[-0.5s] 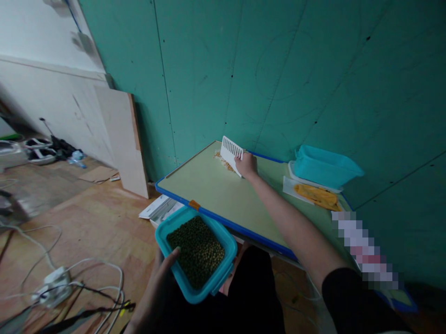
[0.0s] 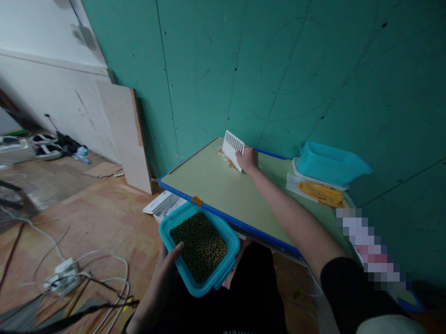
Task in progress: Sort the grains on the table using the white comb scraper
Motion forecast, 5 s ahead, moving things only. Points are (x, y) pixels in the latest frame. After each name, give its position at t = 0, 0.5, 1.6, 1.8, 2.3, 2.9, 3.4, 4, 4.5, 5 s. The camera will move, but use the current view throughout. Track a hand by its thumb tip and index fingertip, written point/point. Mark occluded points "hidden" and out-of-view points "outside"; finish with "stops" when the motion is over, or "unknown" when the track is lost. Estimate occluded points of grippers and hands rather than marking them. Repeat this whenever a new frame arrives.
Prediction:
white slotted comb scraper: (233, 149) (231, 153) (233, 153) (235, 154) (232, 156) (229, 153) (228, 151) (226, 149) (224, 150) (224, 154)
right hand: (238, 153)/(238, 154) (237, 157)/(238, 159) (239, 157)/(240, 159) (240, 158)/(240, 159) (238, 160)/(239, 161) (236, 158)/(236, 158) (235, 156)/(236, 153) (232, 152)/(232, 149) (231, 154)/(229, 151) (230, 159)/(230, 155)

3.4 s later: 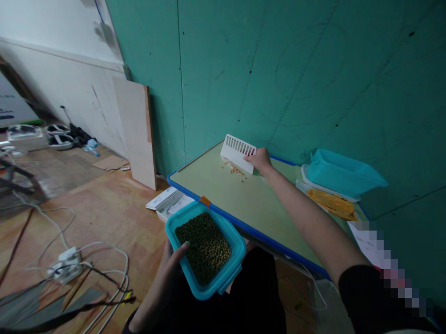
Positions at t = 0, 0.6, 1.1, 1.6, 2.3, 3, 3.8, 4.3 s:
white slotted comb scraper: (238, 153) (235, 150) (233, 152) (233, 156) (231, 154) (227, 163) (242, 158) (251, 164)
right hand: (244, 158)/(245, 156) (241, 155)/(241, 151) (240, 156)/(239, 154) (239, 162)/(240, 157) (237, 159)/(239, 155) (232, 167)/(235, 162) (248, 163)/(249, 161) (257, 169)/(257, 167)

